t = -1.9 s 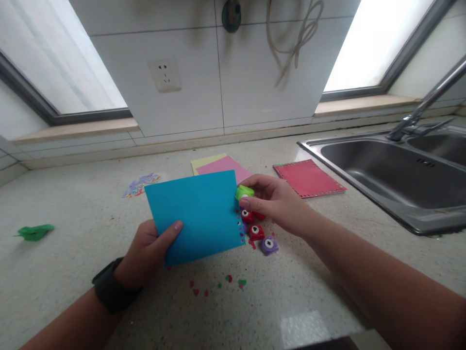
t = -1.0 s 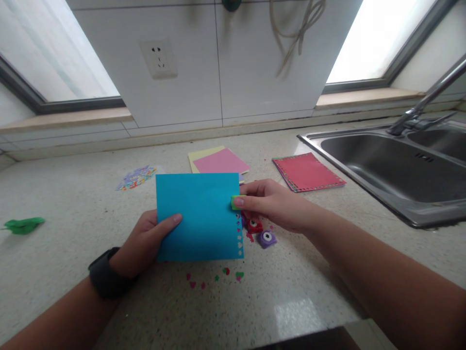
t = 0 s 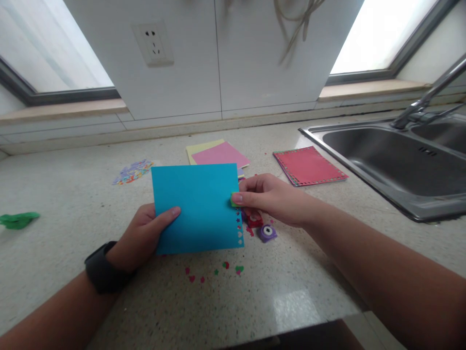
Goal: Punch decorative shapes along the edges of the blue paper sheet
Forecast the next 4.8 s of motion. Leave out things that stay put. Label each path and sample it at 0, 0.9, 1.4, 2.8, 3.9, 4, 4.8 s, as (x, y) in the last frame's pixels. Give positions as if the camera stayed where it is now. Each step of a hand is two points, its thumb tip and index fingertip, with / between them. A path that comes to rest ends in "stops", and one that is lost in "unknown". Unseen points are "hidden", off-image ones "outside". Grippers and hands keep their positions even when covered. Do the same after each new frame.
blue paper sheet: (197, 208) (197, 208) (197, 208) (195, 204) (210, 199) (215, 208) (229, 169)
green craft punch: (235, 200) (235, 204) (232, 204) (244, 180) hidden hidden hidden
left hand: (182, 207)/(190, 205) (182, 208)/(190, 206) (182, 209)/(189, 207) (180, 205)/(187, 203) (181, 207)/(185, 196) (183, 208)/(187, 201) (204, 183)/(202, 200)
right hand: (232, 200)/(243, 210) (231, 202)/(248, 211) (229, 201)/(248, 209) (243, 171)/(247, 187) (249, 172)/(250, 182) (255, 156)/(243, 174) (258, 157)/(248, 158)

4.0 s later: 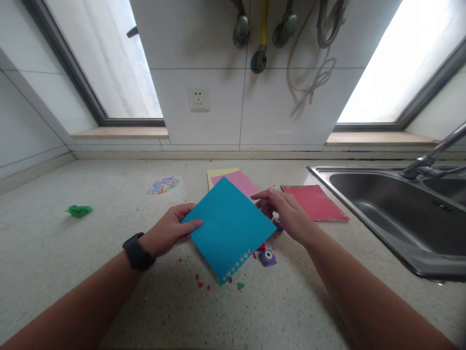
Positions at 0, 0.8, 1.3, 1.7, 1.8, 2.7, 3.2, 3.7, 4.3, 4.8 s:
blue paper sheet: (227, 227) (242, 198) (244, 198) (238, 190) (236, 189) (221, 181) (210, 174) (212, 174) (210, 176) (194, 181)
purple craft punch: hidden (222, 230) (222, 230) (222, 230) (222, 230) (222, 230) (222, 230) (230, 227) (240, 224) (278, 200)
left hand: (204, 223)/(205, 218) (223, 206)/(218, 219) (224, 209)/(221, 221) (219, 205)/(217, 216) (219, 203)/(216, 214) (218, 202)/(210, 217) (212, 194)/(210, 205) (212, 194)/(212, 203) (219, 199)/(215, 200) (216, 202)/(209, 205)
right hand: (262, 192)/(252, 203) (264, 193)/(257, 191) (265, 189)/(259, 189) (261, 190)/(257, 194) (260, 193)/(256, 195) (262, 190)/(261, 184) (229, 232)/(226, 227) (231, 227)/(231, 225) (237, 225)/(230, 211) (264, 215)/(285, 192)

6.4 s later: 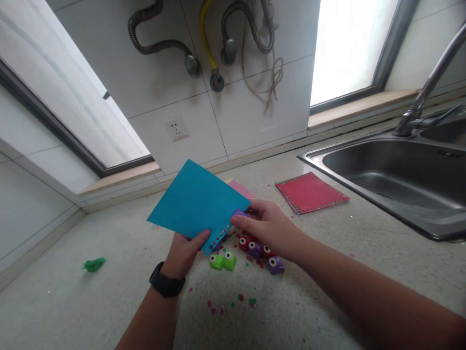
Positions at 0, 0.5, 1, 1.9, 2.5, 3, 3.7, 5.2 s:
purple craft punch: (239, 217) (233, 219) (230, 222) stops

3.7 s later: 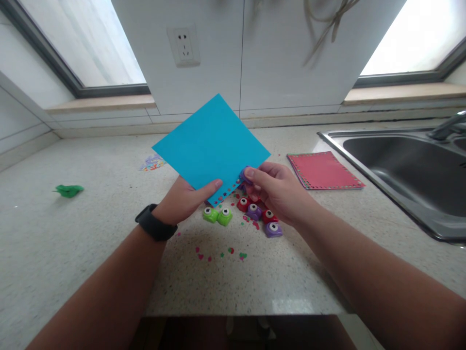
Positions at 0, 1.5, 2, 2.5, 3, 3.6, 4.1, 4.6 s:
blue paper sheet: (213, 149) (213, 148) (211, 147) (205, 142) (203, 140) (217, 152) (216, 152) (220, 144)
purple craft punch: (246, 176) (246, 176) (246, 175) (254, 169) (237, 187) (234, 196) stops
left hand: (223, 182)/(223, 166) (224, 183)/(222, 166) (224, 184)/(223, 169) (215, 176)/(212, 183) (207, 167)/(208, 169) (212, 174)/(215, 162) (213, 175)/(215, 160) (216, 177)/(215, 188)
right hand: (243, 170)/(247, 180) (243, 169)/(249, 181) (244, 169)/(249, 179) (254, 160)/(254, 174) (233, 188)/(235, 185) (235, 190)/(238, 195) (252, 162)/(250, 175) (256, 157)/(254, 174)

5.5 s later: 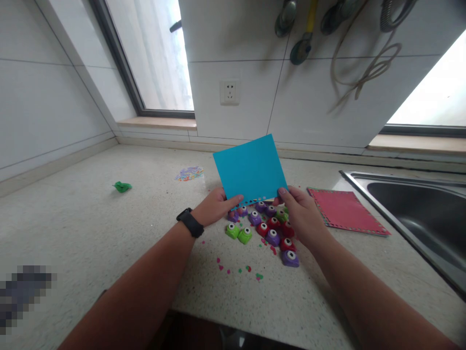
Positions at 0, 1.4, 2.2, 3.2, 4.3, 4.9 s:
blue paper sheet: (250, 172) (245, 164) (227, 164) (217, 172) (248, 174) (246, 175)
purple craft punch: (261, 206) (265, 208) (298, 184) (310, 202) (282, 199) (278, 197)
right hand: (279, 188)/(277, 203) (263, 211)/(261, 209) (287, 193)/(295, 179) (288, 214)/(307, 197) (278, 196)/(274, 204) (278, 192)/(273, 199)

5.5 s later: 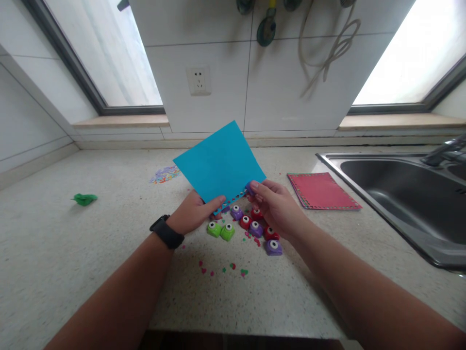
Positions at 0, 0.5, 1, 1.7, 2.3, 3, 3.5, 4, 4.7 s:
blue paper sheet: (221, 166) (222, 167) (221, 166) (222, 167) (221, 166) (221, 166) (221, 165) (219, 164) (240, 188)
left hand: (226, 198)/(228, 193) (227, 198)/(227, 195) (227, 198)/(227, 192) (228, 199)/(227, 195) (227, 199)/(228, 193) (227, 199)/(227, 199) (228, 200)/(229, 199) (226, 197)/(224, 202) (217, 210)/(217, 206)

